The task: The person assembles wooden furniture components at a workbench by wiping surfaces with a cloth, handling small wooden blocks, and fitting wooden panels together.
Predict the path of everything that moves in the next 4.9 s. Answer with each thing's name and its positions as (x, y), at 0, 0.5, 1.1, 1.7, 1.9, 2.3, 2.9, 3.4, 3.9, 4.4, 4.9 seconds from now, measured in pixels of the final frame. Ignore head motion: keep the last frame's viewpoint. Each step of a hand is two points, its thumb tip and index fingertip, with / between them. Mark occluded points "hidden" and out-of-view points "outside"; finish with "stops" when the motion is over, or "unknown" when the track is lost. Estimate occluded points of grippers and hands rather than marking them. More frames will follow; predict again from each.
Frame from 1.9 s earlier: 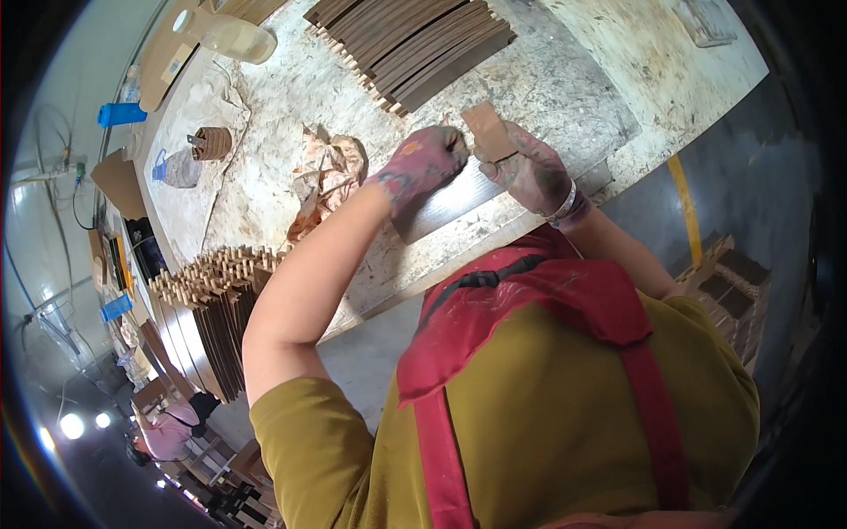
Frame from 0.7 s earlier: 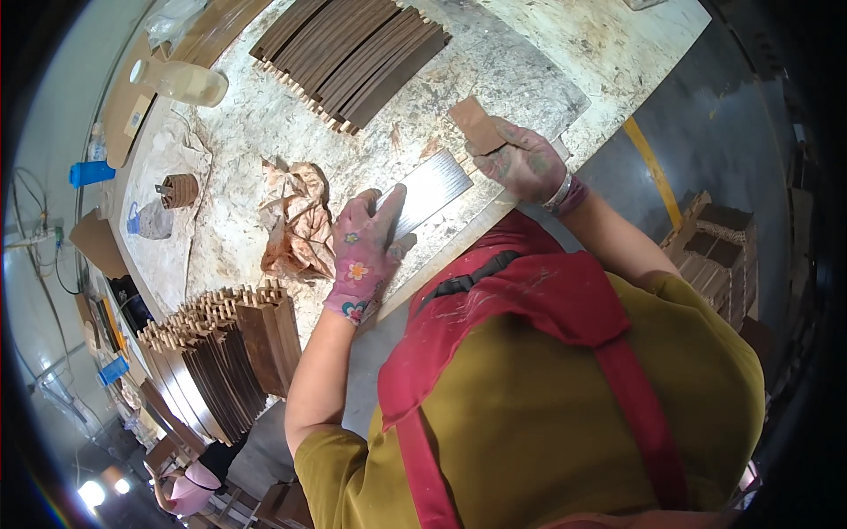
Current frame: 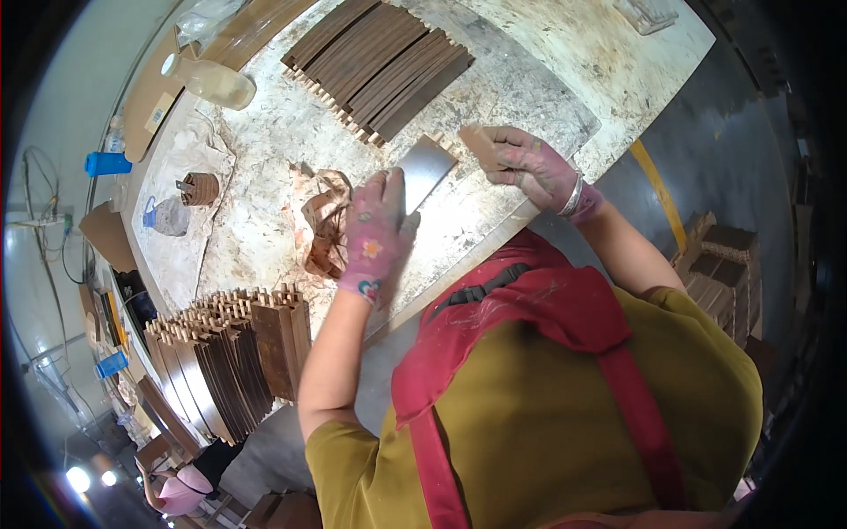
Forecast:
brown sanding block: (480, 148) (451, 150) (509, 181) (381, 248) (363, 209) (429, 167) (454, 141) (470, 128) (458, 142) (454, 152) (459, 150)
stained cloth rag: (322, 218) (322, 218) (322, 218) (322, 218) (322, 218) (322, 218) (322, 218) (322, 218) (331, 219) (326, 245) (431, 189)
glossy dark wooden panel: (413, 183) (437, 195) (437, 195) (452, 168) (413, 222) (419, 214) (423, 209) (427, 207) (416, 214) (417, 217) (447, 202)
left hand: (419, 216)/(398, 172) (435, 233)/(422, 189) (436, 226)/(432, 190) (493, 229)/(487, 200) (494, 229)/(483, 197) (492, 228)/(480, 196) (487, 230)/(479, 199) (369, 237)/(366, 223) (320, 229)/(298, 198) (330, 238)/(318, 227) (432, 187)/(420, 153)
right hand: (499, 151)/(477, 139) (459, 162)/(455, 141) (516, 185)/(510, 170) (398, 245)/(387, 245) (380, 212)/(361, 207) (451, 174)/(429, 164) (472, 144)/(457, 125) (490, 126)/(467, 127) (484, 137)/(459, 132) (476, 149)/(449, 139) (485, 144)/(451, 139)

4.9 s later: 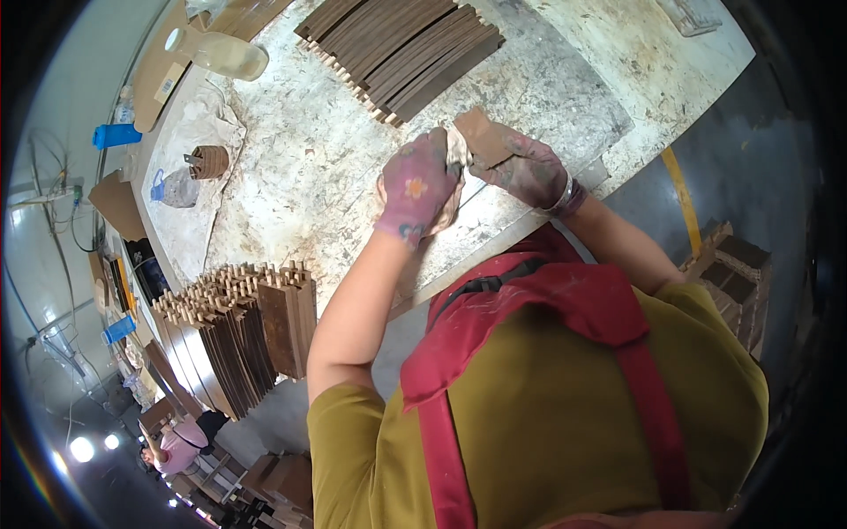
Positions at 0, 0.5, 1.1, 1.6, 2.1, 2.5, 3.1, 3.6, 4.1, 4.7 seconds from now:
brown sanding block: (483, 136) (505, 119) (524, 115) (489, 110) (470, 108) (485, 95) (502, 99) (478, 116) (298, 273) (315, 256)
stained cloth rag: (450, 172) (452, 137) (384, 151) (323, 176) stops
glossy dark wooden panel: (466, 188) (468, 176) (446, 189) (450, 182) (450, 186) (450, 186) (410, 193) (380, 253) (356, 294) (356, 294)
glossy dark wooden panel: (281, 329) (281, 329) (281, 329) (281, 329) (281, 329) (281, 329) (281, 329) (281, 329) (287, 323) (307, 312)
left hand: (451, 170)/(441, 134) (450, 146)/(438, 118) (393, 159)/(363, 125) (441, 205)/(410, 168) (424, 209)/(407, 186) (437, 202)/(420, 175) (425, 208)/(396, 174) (400, 271)/(373, 246) (306, 358)/(277, 367) (327, 349)/(304, 348)
right hand: (511, 133)/(476, 123) (532, 118)/(506, 107) (548, 115)/(524, 103) (505, 133)/(488, 115) (496, 109)/(477, 99) (505, 102)/(488, 91) (531, 102)/(505, 95) (497, 118)/(475, 113) (300, 269)/(294, 252) (323, 241)/(309, 241)

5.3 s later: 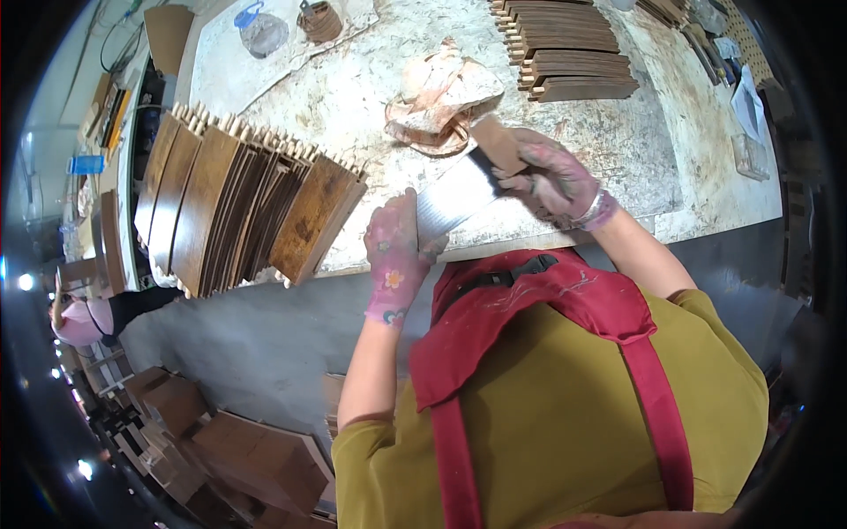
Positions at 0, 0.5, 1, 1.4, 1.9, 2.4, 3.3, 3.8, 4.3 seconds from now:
brown sanding block: (498, 145) (473, 151) (476, 149) (471, 149) (527, 173) (519, 174) (509, 158) (524, 144) (544, 151)
glossy dark wooden panel: (450, 198) (460, 213) (464, 210) (459, 218) (474, 204) (466, 205) (457, 207) (475, 183) (325, 211)
thin wooden stick: hidden (423, 202) (425, 202) (426, 202) (428, 202) (443, 195) hidden hidden hidden
left hand: (438, 237)/(412, 192) (411, 217)/(407, 212) (438, 196)/(435, 194) (441, 196)/(435, 194) (408, 216)/(404, 208) (424, 204)/(418, 202) (419, 169)/(416, 163) (468, 214)/(447, 158) (338, 242)/(292, 197)
right hand: (526, 146)/(499, 135) (498, 155)/(475, 149) (500, 158)/(476, 146) (495, 155)/(474, 146) (551, 179)/(525, 168) (540, 180)/(520, 168) (530, 161)/(513, 151) (540, 155)/(521, 142) (569, 157)/(544, 146)

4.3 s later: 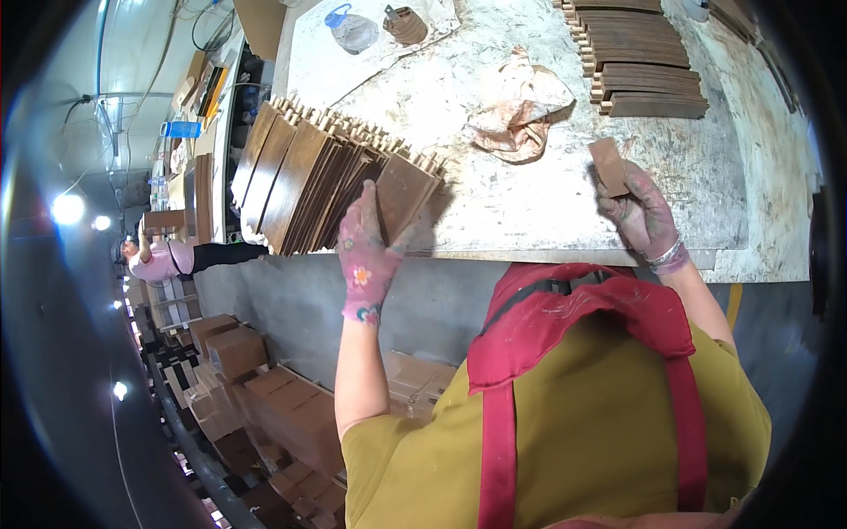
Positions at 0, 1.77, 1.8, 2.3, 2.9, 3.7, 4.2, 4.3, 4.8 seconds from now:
brown sanding block: (609, 167) (718, 169) (717, 174) (723, 177) (702, 182) (701, 155) (583, 31) (547, 23) (470, 7)
glossy dark wooden panel: hidden (664, 102) (664, 102) (659, 110) (640, 141) (657, 168) (637, 163) stops
small flat putty scraper: hidden hidden hidden (394, 13) (394, 13) (394, 13) (394, 13) (394, 13) (417, 10)
left hand: (412, 227)/(375, 183) (594, 115)/(586, 84) (597, 117)/(588, 86) (622, 119)/(612, 85) (618, 169)/(610, 113) (628, 181)/(649, 136) (370, 0)/outside (367, 13)/(353, 10) (418, 10)/(418, 14)
right hand: (631, 176)/(610, 162) (731, 178)/(717, 161) (734, 182)/(719, 162) (744, 198)/(723, 161) (716, 195)/(705, 176) (700, 178)/(699, 150) (603, 31)/(584, 26) (562, 21)/(542, 18) (478, 5)/(471, 4)

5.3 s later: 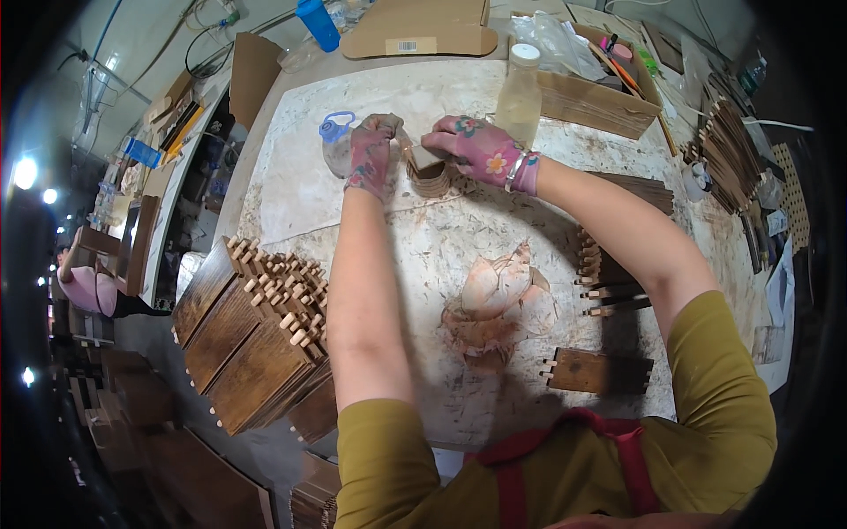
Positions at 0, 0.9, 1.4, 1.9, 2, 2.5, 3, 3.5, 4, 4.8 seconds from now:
brown sanding block: (435, 145) (450, 144) (445, 156) (445, 157) (450, 150) (461, 149) (465, 144) (573, 202) (654, 389) (646, 392)
glossy dark wooden panel: (598, 372) (598, 372) (598, 372) (598, 372) (598, 372) (598, 372) (598, 372) (598, 372) (615, 371) (614, 369)
small flat putty scraper: (406, 147) (413, 148) (430, 151) (424, 156) (422, 148) (417, 163) (421, 156) stops
left hand: (393, 124)/(398, 118) (396, 120)/(399, 118) (424, 115)/(417, 115) (420, 120)/(416, 118) (420, 117)/(417, 116) (408, 130)/(410, 137) (411, 139)/(409, 141) (399, 113)/(382, 98) (592, 386)/(620, 355) (587, 384)/(622, 355)
right hand: (453, 160)/(428, 139) (457, 137)/(448, 142) (443, 148)/(443, 157) (451, 145)/(445, 154) (453, 143)/(448, 151) (470, 147)/(461, 145) (469, 166)/(450, 144) (603, 202)/(568, 191) (667, 392)/(658, 371) (647, 402)/(644, 386)

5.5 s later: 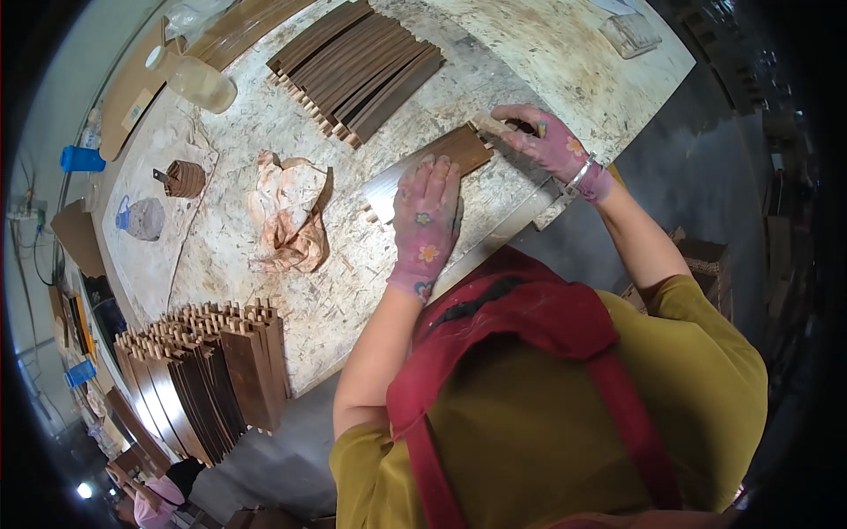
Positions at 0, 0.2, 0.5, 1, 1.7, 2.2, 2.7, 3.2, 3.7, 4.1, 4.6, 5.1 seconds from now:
brown sanding block: (491, 127) (486, 135) (399, 182) (378, 216) (409, 219) (483, 158) (426, 113) (427, 124) stops
stained cloth rag: (290, 213) (290, 213) (290, 213) (290, 213) (290, 213) (290, 213) (291, 200) (374, 191) (343, 189) (340, 245) (340, 245) (338, 235)
glossy dark wooden panel: (426, 168) (424, 171) (385, 197) (454, 134) (432, 169) (426, 170) (416, 180) (415, 174) (405, 177) (411, 176) (409, 184) (407, 184)
left hand: (458, 198)/(456, 169) (451, 188)/(453, 162) (467, 198)/(466, 177) (475, 201)/(468, 186) (384, 172)/(382, 154) (386, 177)/(387, 159) (303, 226)/(273, 207) (378, 208)/(357, 196) (350, 205)/(332, 179) (347, 175)/(332, 168) (377, 178)/(374, 182) (326, 212)/(301, 186)
right hand: (505, 138)/(494, 116) (504, 143)/(492, 125) (427, 184)/(398, 172) (395, 212)/(375, 206) (431, 225)/(412, 216) (502, 172)/(488, 159) (449, 118)/(435, 105) (447, 120)/(430, 116) stops

